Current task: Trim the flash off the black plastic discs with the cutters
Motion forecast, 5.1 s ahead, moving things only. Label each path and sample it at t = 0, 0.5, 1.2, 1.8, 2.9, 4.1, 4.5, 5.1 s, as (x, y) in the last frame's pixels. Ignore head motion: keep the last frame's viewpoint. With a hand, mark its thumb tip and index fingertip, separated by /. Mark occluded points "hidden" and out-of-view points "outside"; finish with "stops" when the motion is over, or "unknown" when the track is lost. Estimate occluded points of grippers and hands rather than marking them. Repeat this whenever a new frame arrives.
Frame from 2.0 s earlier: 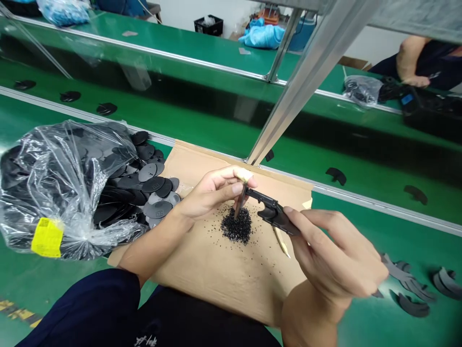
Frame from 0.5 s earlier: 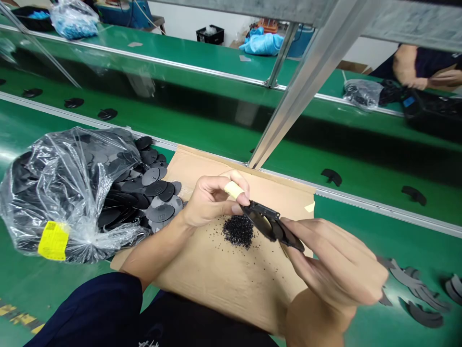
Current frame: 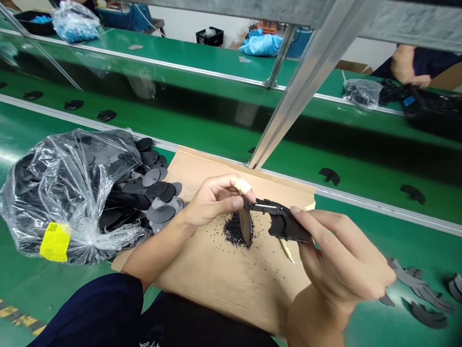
black oval plastic disc: (245, 222) (244, 201) (245, 208) (249, 213) (269, 202) (192, 131) (189, 133) (185, 141)
black crescent plastic part: (287, 222) (280, 218) (285, 224) (297, 226) hidden (199, 129) (194, 133) (191, 142)
black crescent plastic part: (252, 150) (252, 150) (252, 150) (252, 150) (252, 150) (252, 150) (252, 150) (235, 158)
left hand: (247, 201)/(250, 197) (248, 186)/(249, 193) (247, 193)/(251, 195) (249, 194)/(251, 194) (260, 196)/(259, 190) (203, 126)/(200, 122) (196, 130)/(194, 125) (235, 150)/(233, 146)
right hand: (304, 212)/(289, 212) (288, 213)/(279, 214) (294, 214)/(285, 218) (297, 213)/(285, 210) (290, 207)/(291, 198) unknown

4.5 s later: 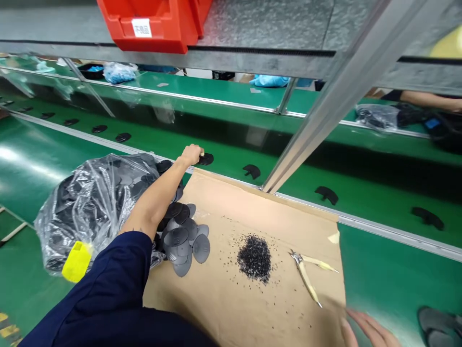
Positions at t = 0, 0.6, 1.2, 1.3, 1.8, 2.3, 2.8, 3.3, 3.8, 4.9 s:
black oval plastic disc: (204, 159) (207, 177) stops
black crescent plastic part: (209, 159) (212, 179) stops
black crescent plastic part: (252, 171) (246, 178) (255, 266) (258, 260) (268, 262) (265, 263) (264, 263) (265, 265) (265, 264) (258, 276)
black oval plastic disc: (201, 249) (201, 249) (196, 246) (196, 248) (253, 249) (249, 258) (250, 260) (249, 262) (247, 260) (246, 273)
left hand: (209, 155)/(207, 150) (247, 175)/(245, 171) (195, 253)/(203, 236) (193, 252)/(202, 238) (257, 254)/(256, 232) (251, 255)/(255, 240) (252, 257)/(259, 241) (253, 259)/(258, 242) (257, 267)/(257, 254) (258, 277)/(264, 265)

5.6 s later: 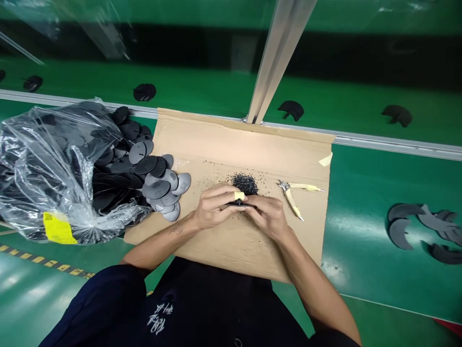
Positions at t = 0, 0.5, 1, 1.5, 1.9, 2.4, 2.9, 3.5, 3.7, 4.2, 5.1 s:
yellow-handled cutters: (292, 192) (292, 192) (297, 182) (264, 201) (266, 202) (272, 201) (272, 206) (259, 214) (255, 216) (267, 204) (267, 206)
black crescent plastic part: (245, 202) (249, 196) (237, 193) (245, 198) (245, 200) (248, 199) (244, 199) (247, 204) (245, 203) (250, 201) (250, 203)
black oval plastic disc: (235, 202) (235, 194) (226, 193) (231, 195) (231, 197) (235, 197) (234, 200) (242, 204) (240, 203) stops
left hand: (247, 207)/(249, 196) (244, 197)/(247, 188) (245, 195)/(244, 185) (246, 200)/(247, 189) (247, 204)/(248, 193) (248, 202)/(251, 192) (243, 199)/(245, 192) (238, 196)/(251, 196) (236, 195)/(249, 195) (243, 199)/(246, 192) (247, 204)/(252, 195)
right hand: (242, 205)/(236, 200) (246, 201)/(245, 188) (292, 185)/(284, 174) (255, 204)/(254, 191) (256, 205)/(255, 191) (261, 201)/(260, 190) (260, 209)/(263, 195) (253, 206)/(251, 202) (251, 209)/(249, 204) (263, 199)/(258, 188) (261, 200)/(256, 191)

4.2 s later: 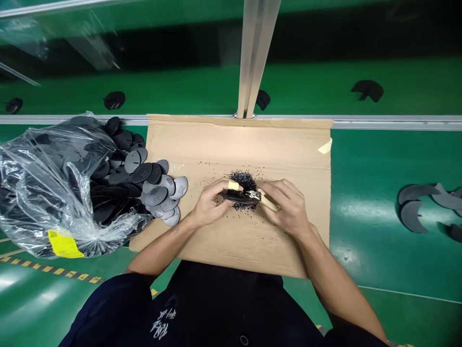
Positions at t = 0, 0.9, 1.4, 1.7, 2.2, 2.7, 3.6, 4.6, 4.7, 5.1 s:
yellow-handled cutters: (264, 200) (265, 202) (265, 202) (266, 201) (264, 201) (265, 199) (264, 200) (282, 203) (275, 204) (274, 202)
left hand: (239, 197)/(242, 189) (243, 202)/(247, 192) (243, 204)/(247, 194) (244, 203)/(246, 193) (244, 204)/(247, 193) (244, 204)/(247, 194) (246, 205)/(249, 193) (243, 203)/(243, 194) (245, 204)/(240, 197) (232, 186)/(248, 193)
right hand: (261, 195)/(254, 184) (259, 197)/(252, 188) (260, 198)/(252, 193) (260, 196)/(252, 190) (261, 194)/(253, 186) (262, 193)/(256, 184) (261, 194)/(254, 184) (262, 203)/(263, 193) (256, 203)/(260, 193) (257, 196)/(260, 193)

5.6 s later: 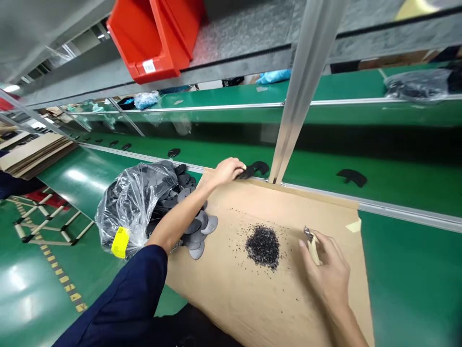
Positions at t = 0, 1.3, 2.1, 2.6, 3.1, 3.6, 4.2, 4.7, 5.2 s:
black crescent plastic part: (247, 173) (222, 169) stops
black oval plastic disc: (241, 174) (218, 169) stops
black crescent plastic part: (260, 168) (264, 250) (280, 241) (283, 256) (278, 257) (279, 260) (285, 268) (284, 267) (282, 265)
black oval plastic disc: hidden (253, 246) (260, 230) (255, 247) (255, 251) (257, 256) (261, 262) stops
left hand: (241, 170)/(244, 172) (259, 250)/(261, 249) (263, 224)/(259, 226) (260, 242)/(260, 235) (261, 243)/(264, 236) (264, 254)/(270, 238) (269, 296)/(274, 241) (273, 291)/(275, 242) (272, 277)/(274, 241)
right hand: (300, 240)/(304, 228) (268, 256)/(260, 240) (280, 234)/(275, 232) (273, 245)/(271, 249) (263, 248)/(266, 255) (262, 251)/(265, 255) (267, 255)/(271, 261) (265, 254)/(266, 253) (262, 254)/(264, 256)

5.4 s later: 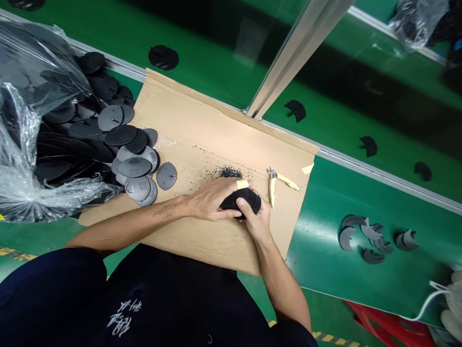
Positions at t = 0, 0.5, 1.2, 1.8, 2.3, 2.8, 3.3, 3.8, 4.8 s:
black crescent plastic part: (250, 200) (246, 205) (242, 206) (243, 205) (243, 205) (243, 205) (248, 202) (241, 204) (242, 202)
black oval plastic disc: (234, 202) (229, 197) (225, 195) stops
left hand: (242, 213)/(255, 181) (239, 204)/(246, 193) (240, 204)/(241, 198) (240, 203)/(241, 197) (241, 205)/(242, 199) (241, 208)/(242, 198) (240, 204)/(243, 191) (241, 209)/(245, 197) (241, 208)/(246, 194)
right hand: (238, 196)/(235, 193) (233, 201)/(228, 197) (231, 203)/(226, 198) (233, 200)/(230, 190) (237, 201)/(235, 197) (236, 200)/(236, 198) (241, 200)/(243, 198) (236, 201)/(234, 198) (235, 199)/(235, 198)

